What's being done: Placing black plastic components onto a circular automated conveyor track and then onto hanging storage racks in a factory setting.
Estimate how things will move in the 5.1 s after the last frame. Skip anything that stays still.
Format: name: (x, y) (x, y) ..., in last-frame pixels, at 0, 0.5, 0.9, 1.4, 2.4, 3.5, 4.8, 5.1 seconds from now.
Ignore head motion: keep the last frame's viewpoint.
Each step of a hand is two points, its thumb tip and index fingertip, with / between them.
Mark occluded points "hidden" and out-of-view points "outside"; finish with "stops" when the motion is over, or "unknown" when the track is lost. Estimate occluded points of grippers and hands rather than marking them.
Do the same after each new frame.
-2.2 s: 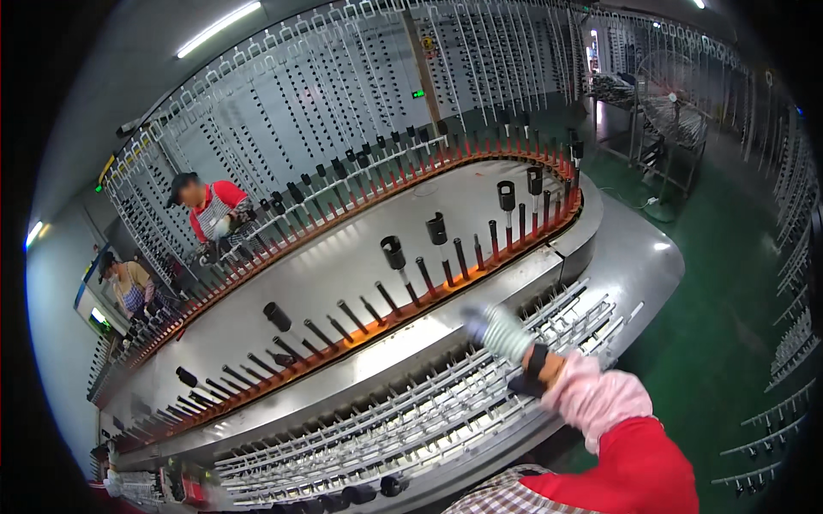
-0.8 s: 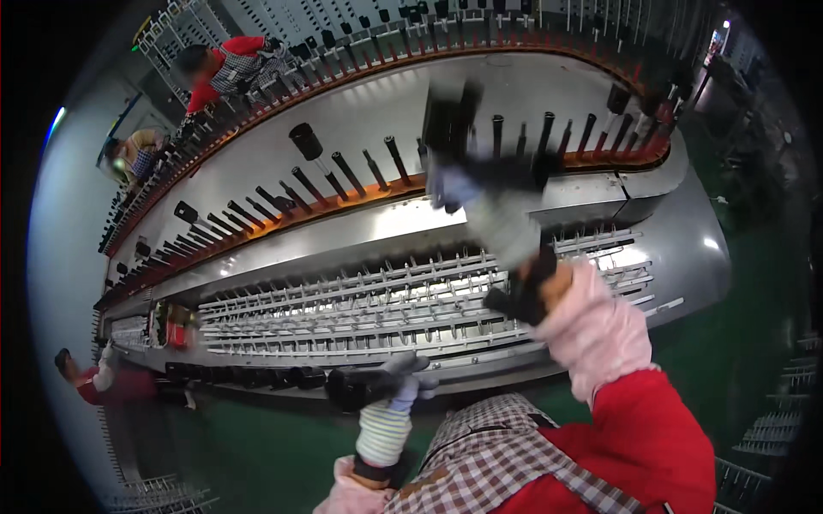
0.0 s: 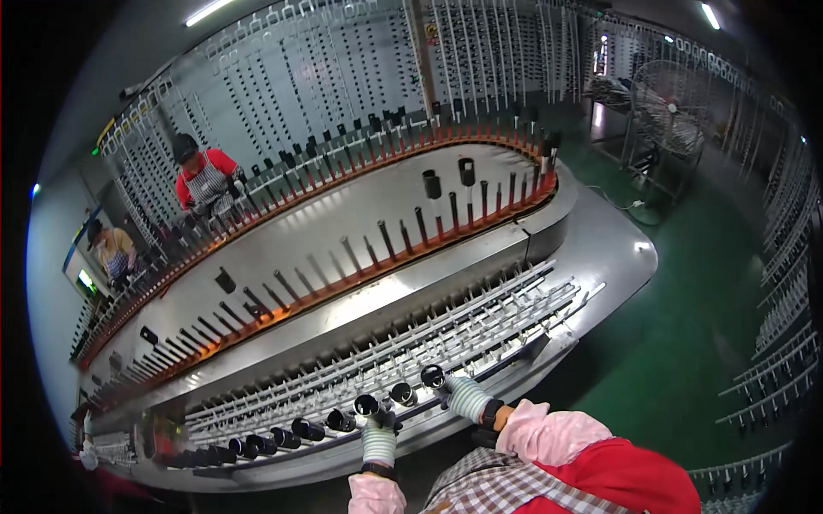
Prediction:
black plastic cup component: (366, 406) (350, 415) stops
black plastic cup component: (433, 377) (422, 385) hidden hidden (396, 409) stops
black plastic cup component: (467, 171) (467, 171) (392, 207) (376, 218) (435, 379) (420, 402) stops
black plastic cup component: hidden hidden (530, 158) (488, 158) (467, 363) (460, 384) stops
black plastic cup component: hidden hidden hidden hidden (553, 150) (565, 271) (568, 204) (568, 204)
black plastic cup component: hidden hidden hidden hidden hidden hidden (564, 227) (565, 264)
left hand: (391, 412)/(383, 405) (423, 305)/(423, 297) (399, 218)/(395, 223) (411, 218)/(399, 221) (478, 363)/(476, 365) (493, 336)/(493, 343) (508, 321)/(503, 329) (514, 328)/(508, 331)
right hand: (440, 389)/(441, 386) (450, 389)/(438, 375) (532, 254)/(526, 243) (498, 173)/(498, 169) (513, 346)/(501, 337) (542, 300)/(537, 294) (559, 228)/(552, 227) (561, 273)/(557, 272)

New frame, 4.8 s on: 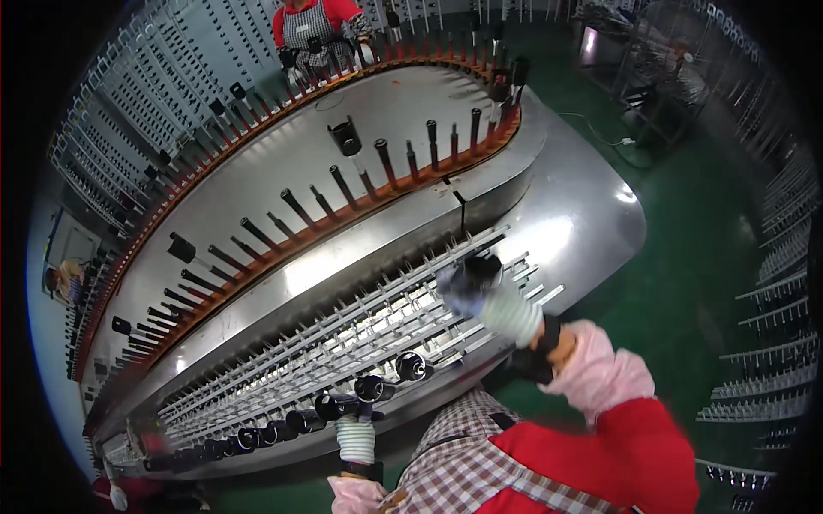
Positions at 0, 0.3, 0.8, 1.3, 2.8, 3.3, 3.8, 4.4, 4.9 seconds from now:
long white peg rack: (341, 414) (341, 414) (323, 392) (529, 245) hidden hidden hidden hidden hidden
long white peg rack: hidden hidden hidden hidden hidden hidden (265, 417) (265, 417) (247, 434)
black plastic cup component: (370, 388) (370, 388) (370, 388) (507, 206) hidden hidden hidden hidden hidden
black plastic cup component: (411, 366) (411, 366) (411, 366) (580, 217) hidden hidden hidden hidden hidden
black plastic cup component: (480, 272) (490, 309) (500, 244) (640, 229) hidden hidden hidden hidden hidden
left hand: (368, 400)/(367, 401) (387, 396)/(383, 391) (296, 444)/(297, 432) (267, 256)/(300, 233) unknown
right hand: (463, 279)/(451, 267) (477, 330)/(471, 321) (487, 289)/(486, 284) (589, 271)/(594, 259) outside outside outside (211, 469)/(211, 463) (191, 443)/(192, 437)

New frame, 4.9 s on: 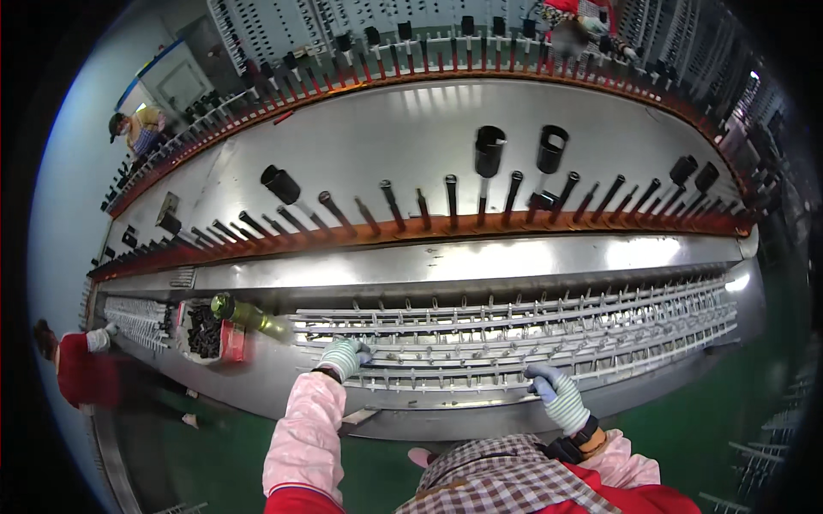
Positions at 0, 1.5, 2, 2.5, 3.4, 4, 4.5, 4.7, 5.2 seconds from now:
long white peg rack: (527, 383) (521, 393) (505, 385) (545, 401) (425, 403) stops
black plastic cup component: hidden hidden (281, 176) (281, 176) (246, 226) (202, 289) (192, 333) (204, 354) (296, 409)
black plastic cup component: hidden hidden (472, 146) (472, 146) (250, 198) (201, 266) (188, 305) (202, 325) (291, 383)
black plastic cup component: hidden hidden (534, 144) (534, 144) (534, 144) (393, 157) (526, 158) (458, 265) (324, 433)
black plastic cup component: hidden hidden hidden hidden (617, 126) (617, 126) (476, 124) (361, 210) (299, 404)
left hand: (369, 356)/(366, 352) (318, 439)/(311, 425) (325, 405)/(324, 393) (234, 243)/(238, 241) (254, 217)/(242, 207) (214, 263)/(224, 261) (195, 308)/(206, 298) (215, 330)/(228, 330) (265, 398)/(265, 388)
right hand: (539, 381)/(531, 372) (589, 407)/(582, 400) (581, 402)/(575, 395) (637, 411)/(647, 394) (444, 232)/(451, 215) (325, 175)/(339, 173) (458, 168)/(462, 159) (339, 269)/(327, 230) (285, 407)/(285, 399)

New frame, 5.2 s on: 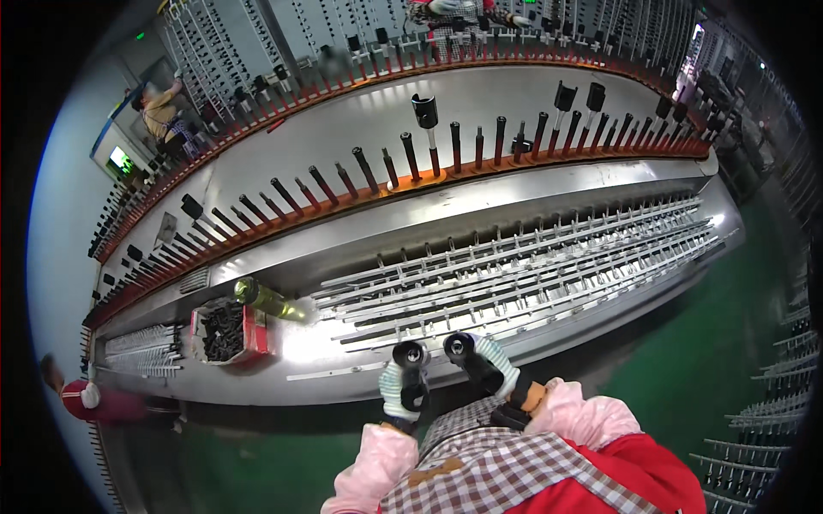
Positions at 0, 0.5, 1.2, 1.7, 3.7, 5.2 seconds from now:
black plastic cup component: (413, 389) (351, 360) (376, 350) stops
black plastic cup component: (485, 374) (450, 329) stops
black plastic cup component: (459, 347) (496, 314) (486, 322) stops
black plastic cup component: hidden (541, 100) (541, 100) (450, 116) (561, 293) hidden
black plastic cup component: hidden hidden (636, 106) (602, 97) (587, 289) (587, 289)
black plastic cup component: hidden hidden hidden (694, 124) (617, 269) hidden
left hand: (415, 360)/(410, 351) (398, 355)/(397, 352) (348, 368)/(350, 352) (420, 154)/(411, 153) (551, 296)/(550, 298) (670, 143)/(658, 141)
right hand: (456, 350)/(448, 344) (478, 334)/(477, 323) (558, 271)/(548, 252) (586, 114)/(587, 111) (608, 290)/(604, 283) (671, 140)/(670, 141)

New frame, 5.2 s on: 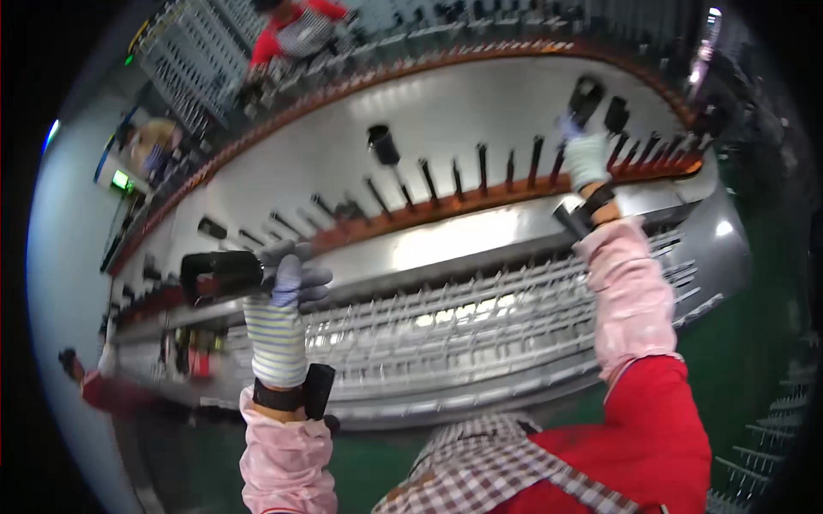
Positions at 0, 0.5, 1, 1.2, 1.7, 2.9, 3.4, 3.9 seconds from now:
black plastic cup component: (221, 276) (369, 430) (367, 405) (392, 404) stops
black plastic cup component: (585, 100) (450, 422) (402, 409) (414, 401) hidden (465, 407) stops
black plastic cup component: hidden hidden (692, 170) (692, 170) (692, 170) (523, 388) (471, 380) hidden
black plastic cup component: hidden hidden hidden hidden (723, 162) (603, 303) (499, 366) (487, 366)
left hand: (288, 255)/(292, 244) (393, 412)/(389, 399) (396, 418)/(389, 407) (420, 477)/(418, 456) (592, 254)/(585, 232) (513, 374)/(502, 364) (488, 370)/(480, 366) (598, 309)/(589, 291)
right hand: (567, 139)/(569, 140) (432, 423)/(416, 401) (420, 418)/(413, 403) (431, 409)/(420, 388) (554, 355)/(544, 333) (574, 320)/(565, 301) (523, 381)/(514, 365) (534, 379)/(519, 367)

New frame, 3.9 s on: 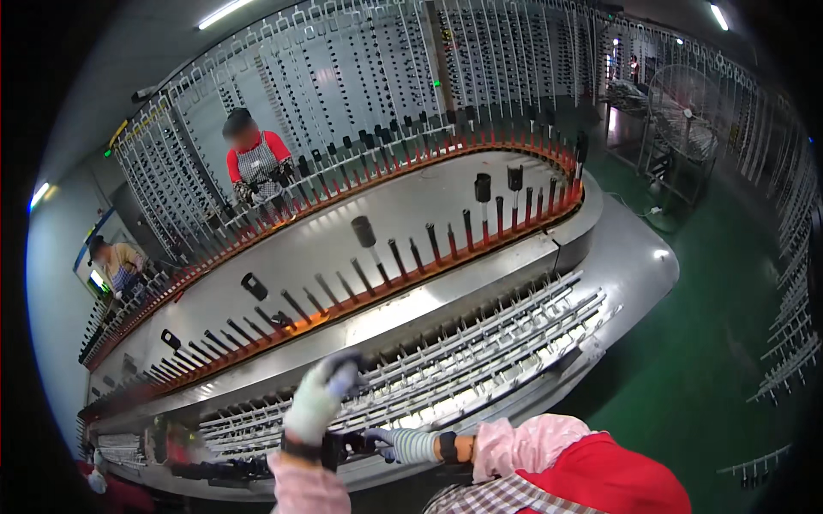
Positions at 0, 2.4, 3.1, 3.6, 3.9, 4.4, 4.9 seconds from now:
black plastic cup component: (358, 442) (401, 413) (401, 413) hidden hidden hidden hidden
black plastic cup component: (482, 188) (466, 376) (510, 346) hidden hidden hidden hidden
black plastic cup component: hidden (527, 371) (532, 330) stops
black plastic cup component: hidden (480, 369) (530, 336) hidden hidden hidden (533, 333)
black plastic cup component: hidden hidden (591, 166) (591, 166) (539, 189) (572, 167) (607, 241)
black plastic cup component: hidden hidden hidden hidden (614, 160) (589, 167) (611, 211)
left hand: (352, 367)/(358, 354) (476, 382)/(474, 380) (526, 364)/(516, 363) (592, 212)/(589, 217) (544, 208)/(533, 206) (559, 181)/(551, 184) (593, 278)/(583, 282)
right hand: (380, 449)/(366, 438) (509, 355)/(503, 360) (551, 334)/(548, 328) (589, 307)/(573, 295) (613, 245)/(606, 239) (585, 188)/(585, 181) (597, 227)/(590, 223)

